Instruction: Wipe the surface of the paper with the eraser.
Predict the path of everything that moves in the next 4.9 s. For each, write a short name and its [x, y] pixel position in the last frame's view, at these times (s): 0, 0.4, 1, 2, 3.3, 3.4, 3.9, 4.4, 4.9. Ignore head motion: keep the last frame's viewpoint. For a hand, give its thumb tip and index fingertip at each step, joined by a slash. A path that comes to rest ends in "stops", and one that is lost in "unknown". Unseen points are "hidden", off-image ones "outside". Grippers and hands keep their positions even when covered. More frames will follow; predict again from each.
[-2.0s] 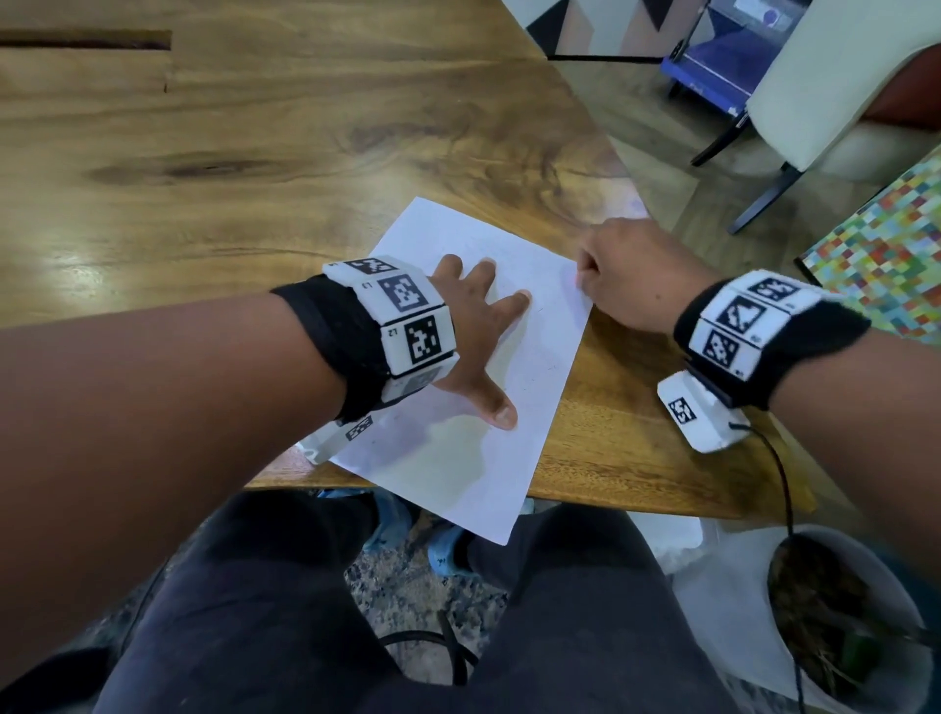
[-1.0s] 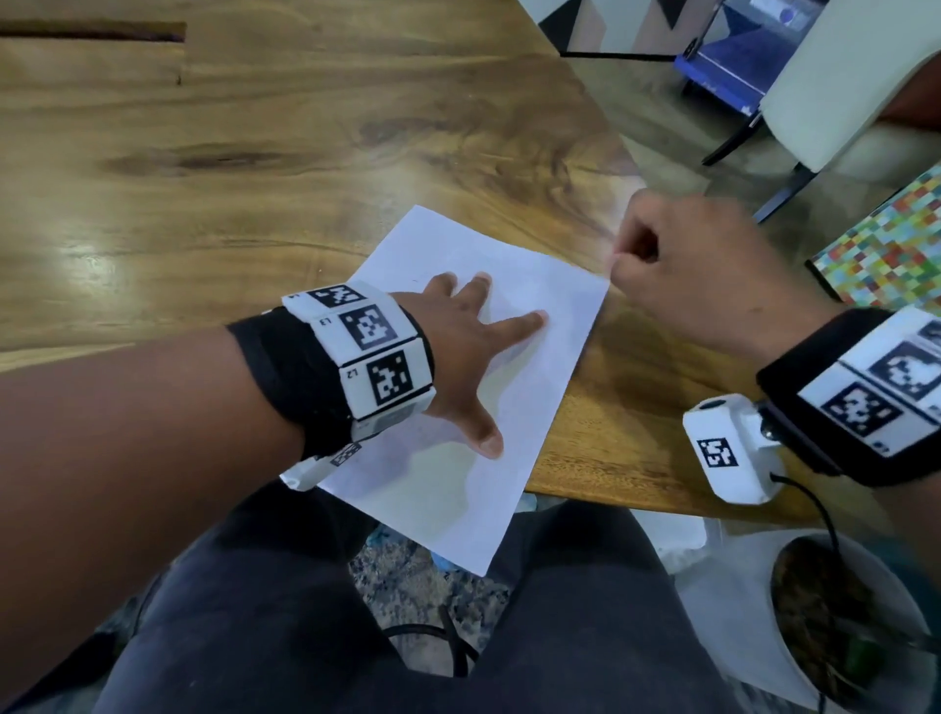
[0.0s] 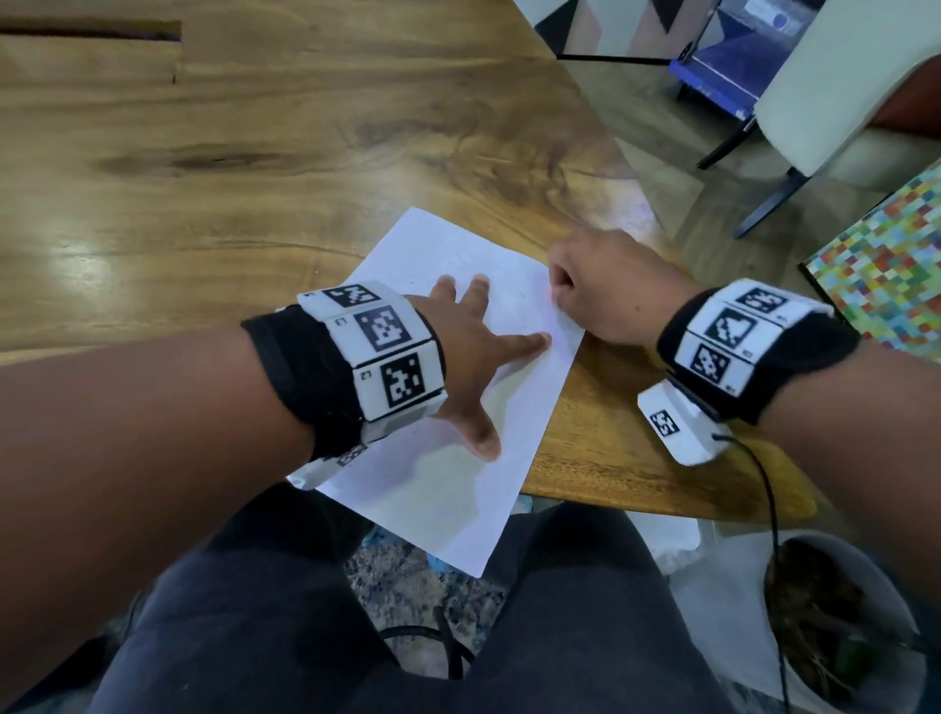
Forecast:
white sheet of paper: [445, 383] [443, 383] [442, 383] [433, 385] [425, 384] [423, 384] [415, 365] [424, 378] [427, 380]
small pink-red eraser: [554, 296] [540, 339] [522, 342] [518, 300] [484, 274] [486, 317] [482, 322] [478, 327] [447, 270]
left hand: [497, 454]/[548, 325] [491, 454]/[504, 295] [491, 410]/[499, 311] [492, 411]/[472, 263] [456, 376]/[448, 247] [442, 358]/[450, 247] [423, 350]/[432, 250] [444, 351]/[425, 231] [440, 359]/[426, 232]
right hand: [564, 284]/[565, 295] [549, 326]/[553, 333] [528, 334]/[537, 342] [523, 286]/[531, 294] [492, 260]/[497, 266] [493, 300]/[505, 309] [443, 298]/[447, 298] [482, 322]/[497, 326] [458, 254]/[464, 262]

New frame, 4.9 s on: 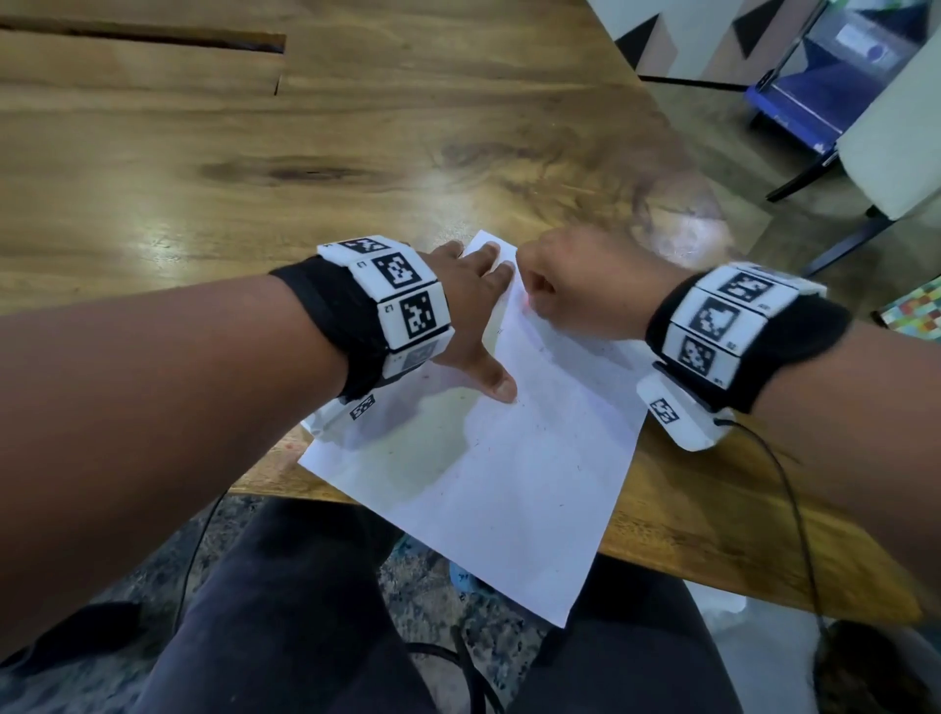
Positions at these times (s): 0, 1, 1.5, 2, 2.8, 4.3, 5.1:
white sheet of paper: [493, 412] [463, 386] [460, 377] [463, 354] stops
small pink-red eraser: [526, 303] [562, 314] [564, 335] [571, 381] [593, 325] [584, 409] [569, 393]
left hand: [512, 394]/[506, 261] [465, 371]/[517, 286] [485, 403]/[530, 297] [516, 430]/[542, 291] [525, 435]/[582, 306] [556, 457]/[580, 305] [554, 456]/[564, 296]
right hand: [539, 288]/[546, 296] [572, 306]/[578, 313] [574, 329]/[581, 335] [577, 376]/[591, 377] [598, 325]/[607, 329] [584, 405]/[599, 410] [590, 288]/[592, 295]

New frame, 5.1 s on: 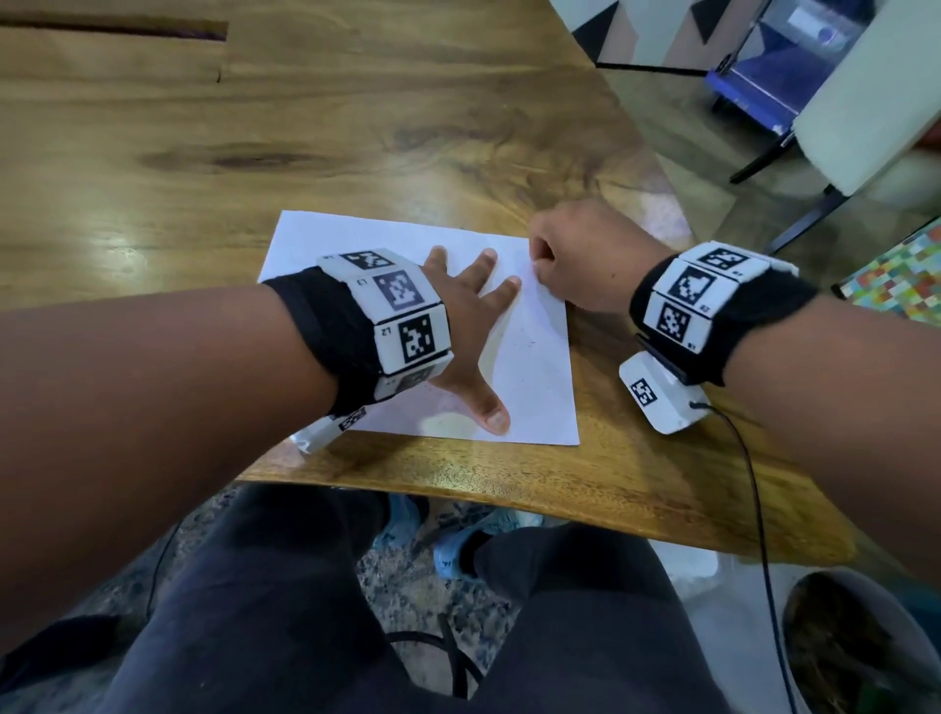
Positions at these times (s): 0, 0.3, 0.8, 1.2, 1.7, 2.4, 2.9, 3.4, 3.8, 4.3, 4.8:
white sheet of paper: [412, 328] [412, 332] [416, 337] [412, 337] [414, 337] [415, 336] [415, 336] [414, 334] [413, 335] [421, 366] [441, 402]
small pink-red eraser: [520, 364] [515, 359] [506, 383] [498, 405] [497, 354] [535, 376] [545, 364] [551, 358] [556, 354] [562, 349] [522, 354]
left hand: [508, 426]/[515, 271] [508, 425]/[517, 273] [480, 424]/[505, 286] [477, 425]/[506, 285] [478, 423]/[491, 273] [477, 424]/[527, 287] [478, 422]/[534, 288] [476, 424]/[533, 289] [475, 425]/[524, 295] [511, 399]/[518, 303] [455, 372]/[461, 305]
right hand: [541, 263]/[542, 269] [518, 351]/[533, 353] [536, 260]/[536, 268] [497, 395]/[518, 397] [503, 338]/[516, 344] [538, 367]/[554, 372] [549, 357]/[568, 361] [547, 395]/[567, 398] [529, 358]/[546, 358] [573, 342]/[575, 349] [529, 342]/[540, 353]

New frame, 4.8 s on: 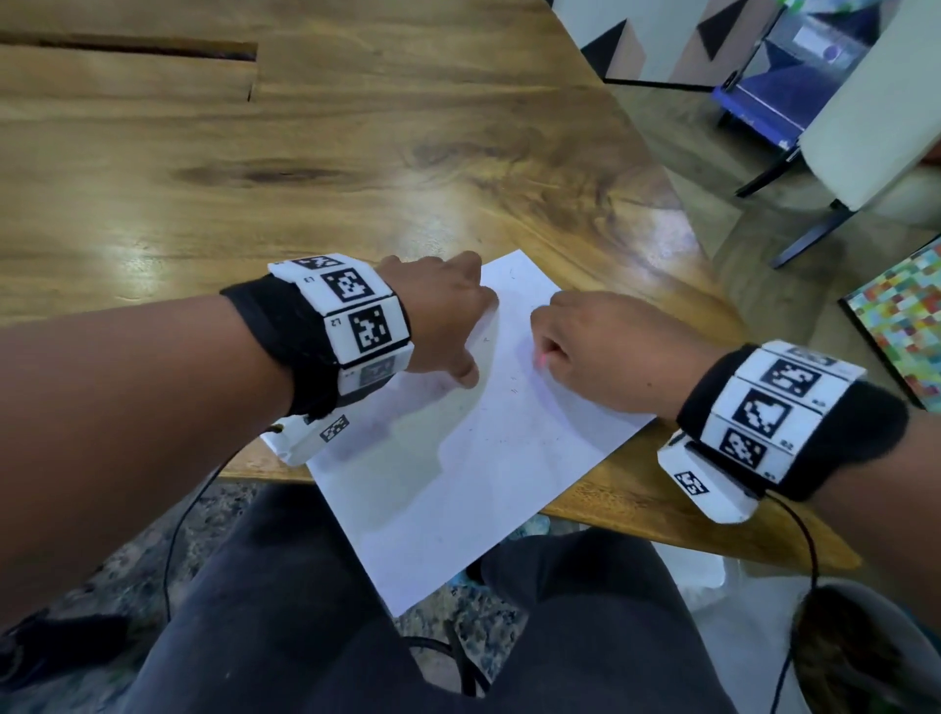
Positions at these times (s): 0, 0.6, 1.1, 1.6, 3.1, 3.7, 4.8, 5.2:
white sheet of paper: [459, 408] [454, 407] [452, 409] [445, 418] [459, 386] [464, 383] stops
small pink-red eraser: [538, 362] [515, 302] [491, 326] [476, 299] hidden hidden hidden hidden
left hand: [473, 378]/[478, 314] [472, 387]/[492, 289] [454, 348]/[499, 259] [456, 348]/[485, 261] [448, 381]/[477, 274] [438, 406]/[491, 278] [440, 415]/[505, 298] [473, 443]/[502, 297]
right hand: [545, 351]/[555, 361] [524, 298]/[529, 305] [498, 314]/[504, 320] [490, 279]/[488, 288] [514, 275]/[518, 281] [510, 291]/[518, 300] [540, 308]/[548, 313] [529, 391]/[549, 392]

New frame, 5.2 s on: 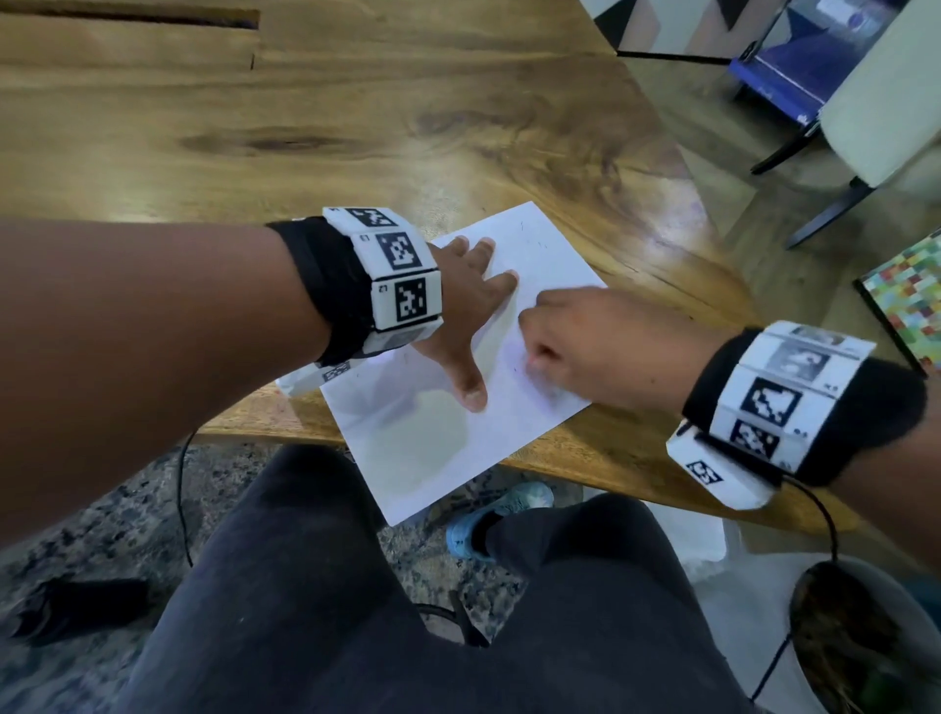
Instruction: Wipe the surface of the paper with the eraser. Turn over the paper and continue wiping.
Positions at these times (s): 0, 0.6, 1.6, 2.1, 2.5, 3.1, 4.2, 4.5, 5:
white sheet of paper: [470, 353] [471, 351] [472, 355] [471, 353] [472, 354] [470, 350] outside [627, 79] [595, 86]
left hand: [476, 406]/[506, 265] [483, 409]/[551, 285] [481, 407]/[569, 314] [475, 402]/[538, 283] [478, 402]/[536, 284] [435, 294]/[413, 250] [538, 20]/outside [535, 148]/[526, 130] [467, 134]/[475, 134]
right hand: [532, 355]/[551, 355] [574, 353]/[587, 363] [579, 375]/[592, 387] [542, 330]/[550, 333] [530, 347]/[537, 349] [681, 343]/[691, 345] outside/[884, 22] [744, 116]/[757, 166] [726, 106]/[716, 139]

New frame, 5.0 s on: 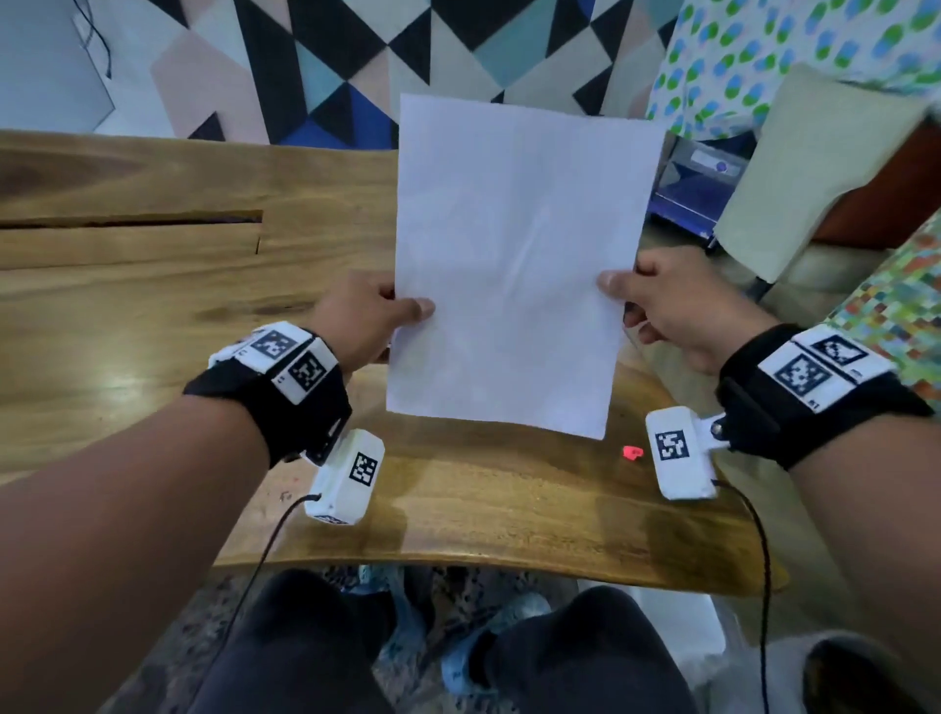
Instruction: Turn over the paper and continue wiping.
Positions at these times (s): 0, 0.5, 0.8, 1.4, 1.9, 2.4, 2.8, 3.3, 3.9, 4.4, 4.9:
white sheet of paper: [515, 265] [439, 427] stops
small pink-red eraser: [632, 452] [632, 452] [628, 451] [521, 395] [443, 355] [436, 371] [431, 426] [414, 462] [419, 500] [437, 486] [476, 458]
left hand: [428, 306]/[434, 305] [371, 426]/[355, 448] [326, 400]/[307, 390] [401, 454]/[408, 353] [402, 457]/[428, 352] [402, 455]/[430, 352] [400, 456]/[427, 353] [384, 506]/[408, 380] [386, 509]/[430, 393] [387, 512]/[442, 399] [387, 507]/[445, 398]
right hand: [599, 278]/[601, 296] [587, 421]/[604, 431] [623, 458]/[613, 449] [450, 376]/[444, 377] [450, 351]/[447, 355] [442, 364]/[437, 368] [434, 420]/[435, 423] [419, 447]/[421, 454] [423, 494]/[425, 497] [438, 475]/[448, 478] [482, 448]/[489, 454]

